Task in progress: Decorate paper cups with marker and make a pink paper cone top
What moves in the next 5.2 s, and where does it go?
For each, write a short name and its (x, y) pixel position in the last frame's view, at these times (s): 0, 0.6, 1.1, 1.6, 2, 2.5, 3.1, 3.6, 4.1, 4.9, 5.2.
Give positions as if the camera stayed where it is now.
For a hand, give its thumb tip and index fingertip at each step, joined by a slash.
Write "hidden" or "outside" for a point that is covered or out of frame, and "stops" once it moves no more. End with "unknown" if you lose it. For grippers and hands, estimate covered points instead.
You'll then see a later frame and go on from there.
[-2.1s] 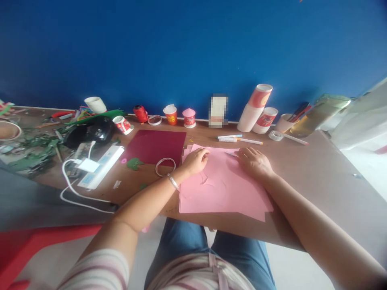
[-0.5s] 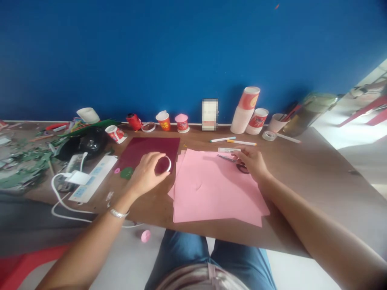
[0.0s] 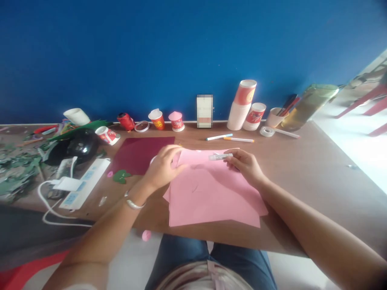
white glue stick: (221, 156) (220, 159) (226, 154) (227, 151) (213, 163) (213, 164) (213, 165) (213, 165) (212, 166) (223, 162) (222, 161)
small glue stick cap: (212, 157) hidden hidden (214, 144) stops
left hand: (185, 164)/(184, 150) (204, 167)/(203, 165) (209, 144)/(209, 149) (213, 157)/(213, 147) (212, 166)/(211, 163) (212, 168)/(209, 166) (212, 168)/(207, 167) (213, 170)/(208, 167) (214, 170)/(208, 169) (211, 167)/(209, 159) (199, 178)/(202, 181)
right hand: (226, 157)/(224, 155) (224, 159)/(224, 157) (232, 152)/(233, 154) (234, 152)/(233, 154) (220, 164)/(220, 164) (220, 165)/(219, 168) (219, 167)/(218, 165) (220, 165)/(219, 164) (220, 165)/(222, 171) (225, 160)/(226, 161) (221, 162)/(223, 160)

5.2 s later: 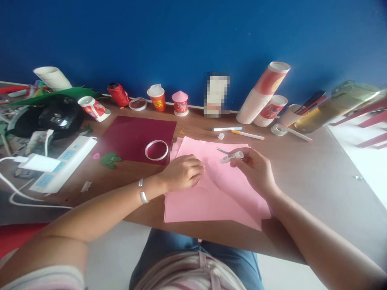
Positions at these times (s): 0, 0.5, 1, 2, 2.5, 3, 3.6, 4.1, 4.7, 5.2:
white glue stick: (232, 157) (214, 158) (211, 160) (215, 157) (218, 156) (227, 155) (226, 158) (215, 155) (236, 156) (239, 159)
left hand: (202, 172)/(205, 175) (200, 173)/(202, 177) (200, 171)/(201, 176) (199, 171)/(201, 176) (199, 171)/(203, 174) (201, 170)/(203, 172) (201, 170)/(203, 172) (200, 171)/(203, 174) (206, 165)/(209, 161) (235, 161)/(233, 158)
right hand: (231, 158)/(233, 156) (210, 160)/(217, 161) (210, 161)/(217, 163) (216, 158)/(220, 160) (219, 158)/(224, 160) (234, 151)/(234, 153) (227, 158)/(224, 156) (222, 157)/(214, 158) (242, 150)/(239, 155) (250, 154)/(241, 158)

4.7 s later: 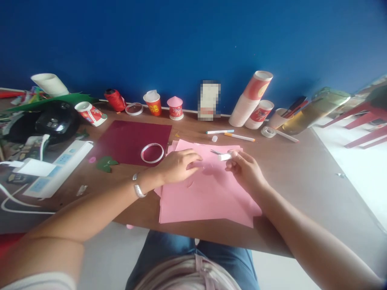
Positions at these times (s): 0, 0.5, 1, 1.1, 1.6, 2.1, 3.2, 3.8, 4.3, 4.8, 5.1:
white glue stick: (226, 157) (230, 159) (223, 160) (224, 158) (230, 157) (230, 155) (234, 147) (231, 139) stops
small glue stick cap: (215, 139) (215, 139) (215, 139) (215, 139) (215, 139) (215, 139) (222, 143) (222, 138) stops
pink paper circle: (203, 167) (203, 167) (203, 167) (203, 167) (203, 167) (203, 167) (203, 167) (203, 167) (204, 164) (204, 164) (208, 161)
left hand: (199, 167)/(202, 162) (225, 162)/(223, 158) (221, 164)/(217, 160) (221, 163)/(215, 159) (223, 150)/(213, 161) (227, 155)/(218, 156) (226, 145)/(222, 140) (194, 175)/(196, 154) (197, 176)/(200, 160) (200, 175)/(197, 162) (209, 155)/(202, 158)
right hand: (232, 151)/(230, 156) (238, 155)/(231, 159) (234, 158)/(229, 161) (233, 159)/(229, 158) (233, 161)/(231, 160) (233, 159)/(233, 156) (236, 150)/(236, 151) (239, 141)/(236, 138) (209, 173)/(210, 161) (211, 173)/(210, 163) (213, 166)/(215, 157)

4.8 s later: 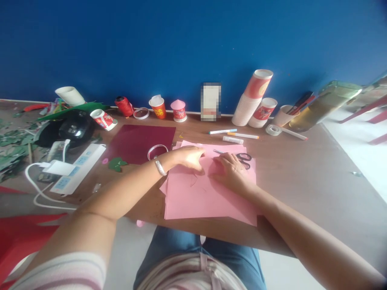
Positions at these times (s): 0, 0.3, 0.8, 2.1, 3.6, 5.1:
pink paper circle: (206, 164) (209, 160) (214, 154) (215, 165) stops
left hand: (203, 174)/(200, 161) (211, 155)/(204, 157) (213, 146)/(207, 153) (221, 158)/(216, 165) (220, 158)/(214, 164) (219, 156)/(211, 163)
right hand: (214, 172)/(212, 162) (216, 165)/(218, 157) (226, 158)/(225, 160) (222, 160)/(223, 153) (216, 166)/(217, 152) (220, 161)/(217, 155)

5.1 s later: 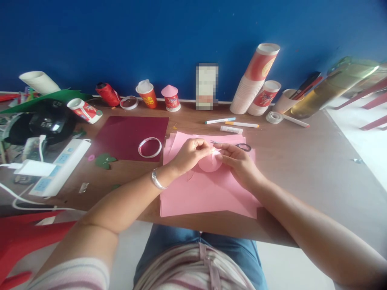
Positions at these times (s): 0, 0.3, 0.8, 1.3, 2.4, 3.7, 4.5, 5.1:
left hand: (217, 148)/(207, 156) (218, 149)/(209, 160) (220, 152)/(214, 158) (220, 157)/(211, 159) (214, 160)/(205, 161) (219, 157)/(212, 161) (212, 152)/(220, 153) (213, 154)/(223, 154)
right hand: (217, 154)/(214, 147) (215, 160)/(214, 145) (216, 157)/(217, 141) (218, 155)/(219, 141) (220, 154)/(220, 142) (214, 161)/(213, 147) (218, 157)/(216, 145) (218, 157)/(216, 146)

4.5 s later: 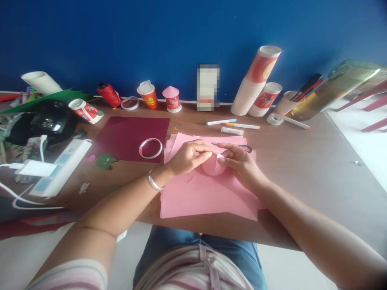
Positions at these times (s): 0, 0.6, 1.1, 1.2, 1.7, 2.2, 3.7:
left hand: (213, 154)/(221, 155) (214, 156)/(224, 155) (215, 157)/(224, 156) (215, 158)/(225, 156) (212, 161)/(230, 155) (217, 157)/(216, 157) (211, 147)/(211, 138)
right hand: (219, 159)/(218, 146) (219, 158)/(217, 148) (219, 158)/(219, 158) (218, 157)/(219, 158) (222, 156)/(223, 158) stops

